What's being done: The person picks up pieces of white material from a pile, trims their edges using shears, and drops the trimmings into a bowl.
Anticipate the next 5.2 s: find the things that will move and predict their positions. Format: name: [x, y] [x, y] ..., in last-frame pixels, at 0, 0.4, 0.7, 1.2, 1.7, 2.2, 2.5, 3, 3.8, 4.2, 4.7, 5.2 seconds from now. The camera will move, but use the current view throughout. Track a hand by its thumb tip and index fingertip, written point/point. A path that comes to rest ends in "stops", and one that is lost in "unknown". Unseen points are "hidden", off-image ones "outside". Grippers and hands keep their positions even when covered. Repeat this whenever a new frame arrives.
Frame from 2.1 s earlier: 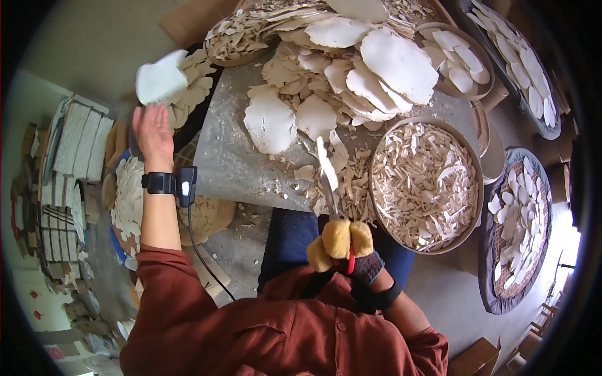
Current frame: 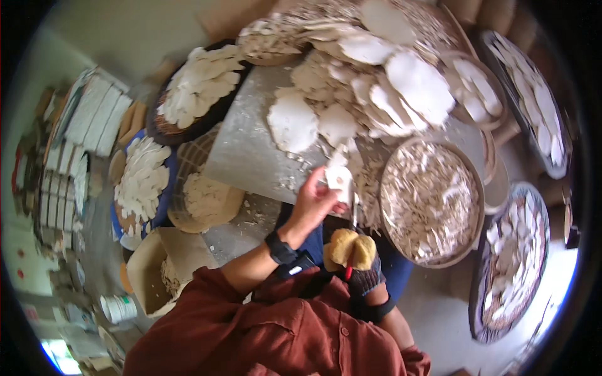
red shears with yellow padded handles: [354, 230] [348, 232] [341, 230] [346, 225] [335, 233] [329, 245] [350, 256] [350, 234] [350, 229] [351, 230] [347, 231] [343, 234]
small jagged white piece: [339, 180] [350, 184] [349, 187] [334, 198] [325, 195] [171, 182] hidden hidden hidden hidden hidden hidden
small squarish white piece: hidden hidden hidden hidden hidden hidden hidden [329, 179] [338, 197] [341, 201] [338, 189] [344, 195]
left hand: [343, 194]/[337, 169] [338, 193]/[336, 170] [331, 191]/[332, 183] [329, 194]/[331, 183] [321, 192]/[323, 183] [245, 175]/[247, 158] [358, 188]/[361, 182] [326, 180]/[322, 165] [337, 195]/[341, 179] [336, 197]/[340, 188] [332, 187]/[331, 176] [338, 194]/[336, 187]
right hand: [340, 250]/[338, 239] [355, 240]/[341, 232] [329, 249]/[326, 239] [334, 243]/[329, 230] [322, 256]/[321, 243] [328, 256]/[321, 250] [341, 261]/[336, 251] [353, 248]/[336, 240] [340, 247]/[333, 236] [338, 248]/[332, 234] [338, 248]/[330, 237] [335, 252]/[329, 242]

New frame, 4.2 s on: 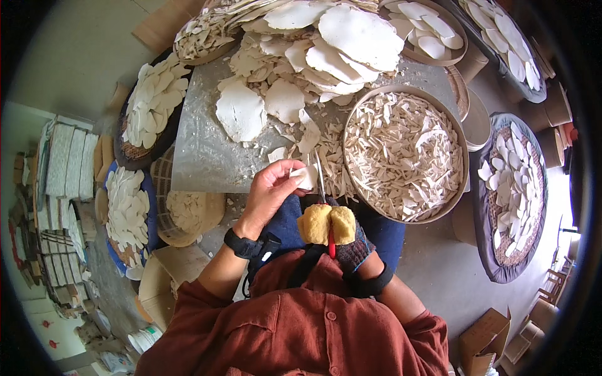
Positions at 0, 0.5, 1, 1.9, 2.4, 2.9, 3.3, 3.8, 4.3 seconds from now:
red shears with yellow padded handles: [325, 205] [321, 206] [319, 210] [303, 241] [319, 214] [321, 211] [315, 216] [299, 237] [334, 217]
small squarish white piece: [305, 178] [299, 166] [309, 171] hidden hidden hidden hidden hidden hidden
small white chip: [277, 154] [277, 154] [277, 154] [281, 156] [301, 172] [305, 180] [293, 173] hidden hidden
left hand: [298, 176]/[301, 165] [292, 166]/[289, 154] [301, 171]/[298, 164] [278, 158]/[273, 151] [297, 175]/[297, 165] [299, 179]/[303, 168] [290, 172]/[290, 163] [189, 170]/[185, 158] [294, 160]/[296, 156]
right hand: [316, 226]/[307, 213] [316, 227]/[306, 217] [315, 231]/[307, 222] [303, 259]/[301, 243] [311, 238]/[307, 228] [324, 226]/[312, 216] [306, 241]/[303, 229] [300, 259]/[296, 242] [334, 232]/[321, 225]

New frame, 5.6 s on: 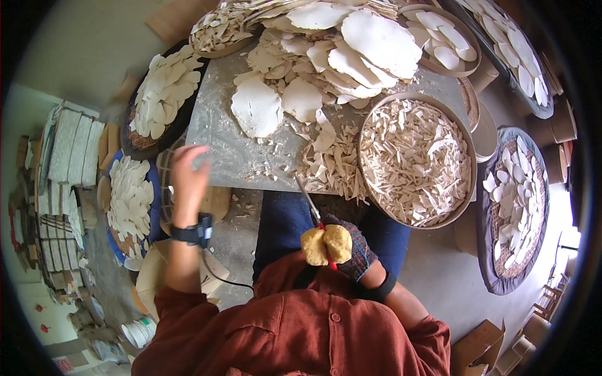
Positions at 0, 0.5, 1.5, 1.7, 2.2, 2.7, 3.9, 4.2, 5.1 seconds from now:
red shears with yellow padded handles: [320, 225] [344, 217] [334, 212] [336, 214] [332, 213] [321, 231] [344, 216] [343, 205] [332, 210]
curved white strip: [325, 133] [319, 127] [328, 168] [314, 169] [313, 172] hidden hidden hidden hidden
left hand: [211, 161]/[209, 152] [311, 143]/[309, 137] [310, 167]/[313, 157] [311, 168]/[315, 158] [309, 168]/[311, 157] [197, 172]/[195, 161] [310, 178]/[313, 169] [321, 178]/[318, 169] [305, 168]/[300, 158]
right hand: [315, 246]/[315, 234] [336, 236]/[332, 228] [324, 232]/[320, 222] [326, 234]/[321, 225] [325, 233]/[317, 225] [316, 251]/[314, 234] [347, 230]/[331, 222] [344, 218]/[332, 209] [322, 231]/[319, 225]

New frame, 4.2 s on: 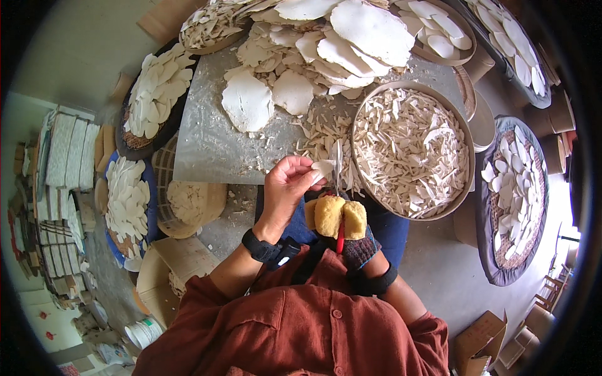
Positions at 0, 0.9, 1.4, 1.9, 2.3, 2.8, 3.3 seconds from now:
red shears with yellow padded handles: [338, 198] [327, 204] [325, 204] [321, 215] [312, 226] [339, 227] [319, 214]
small tapered white piece: [322, 170] [303, 164] [306, 170] [298, 182] hidden hidden hidden
small white sliver: hidden hidden hidden hidden hidden [318, 144] [144, 292]
left hand: [314, 171]/[310, 162] [297, 161]/[292, 151] [301, 165]/[301, 155] [291, 178]/[292, 170] [183, 176]/[180, 162] [306, 147]/[309, 137] [151, 270]/[150, 266]
right hand: [340, 211]/[327, 202] [317, 225]/[314, 218] [328, 217]/[315, 212] [312, 244]/[314, 233] [310, 241]/[303, 236] [334, 226]/[322, 227] [319, 220]/[309, 224]

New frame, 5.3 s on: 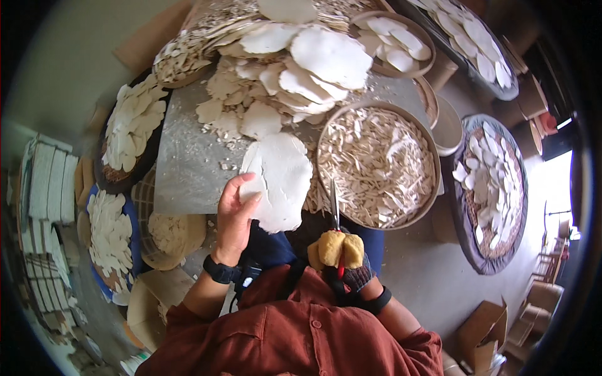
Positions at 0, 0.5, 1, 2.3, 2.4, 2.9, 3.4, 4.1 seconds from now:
red shears with yellow padded handles: [337, 229] [340, 228] [341, 232] [341, 220] [334, 222] [325, 223] [329, 225] [331, 226]
large cracked oval white slice: [277, 181] [306, 193] [306, 198] [289, 198] [275, 193] [287, 190] [290, 195] [289, 213]
left hand: [254, 195]/[252, 176] [295, 212]/[277, 180] [297, 207]/[282, 172] [259, 202]/[267, 196] [243, 196]/[250, 197] [277, 202]/[255, 170] [286, 203]/[265, 168] [282, 222]/[272, 181]
right hand: [330, 250]/[325, 242] [326, 252]/[323, 236] [325, 265]/[324, 245] [332, 244]/[324, 235] [336, 237]/[322, 233] [325, 236]/[314, 228] [314, 259]/[312, 238] [319, 249]/[316, 237]

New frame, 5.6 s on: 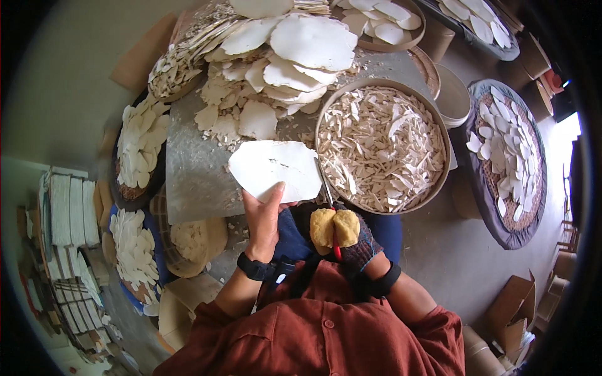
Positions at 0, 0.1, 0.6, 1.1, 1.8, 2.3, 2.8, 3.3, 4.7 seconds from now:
red shears with yellow padded handles: [332, 208] [334, 209] [332, 209] [330, 211] [325, 211] [324, 218] [315, 220] [316, 224] [327, 215]
large cracked oval white slice: [276, 170] [278, 170] [280, 179] [279, 175] [280, 180] [252, 165] [258, 179] [260, 183] [272, 207]
left hand: [281, 186]/[265, 172] [281, 185]/[265, 171] [280, 195]/[266, 177] [275, 191]/[248, 162] [280, 191]/[253, 160] [249, 184]/[241, 159] [248, 181]/[253, 179] [248, 184]/[254, 180] [260, 207]/[258, 176]

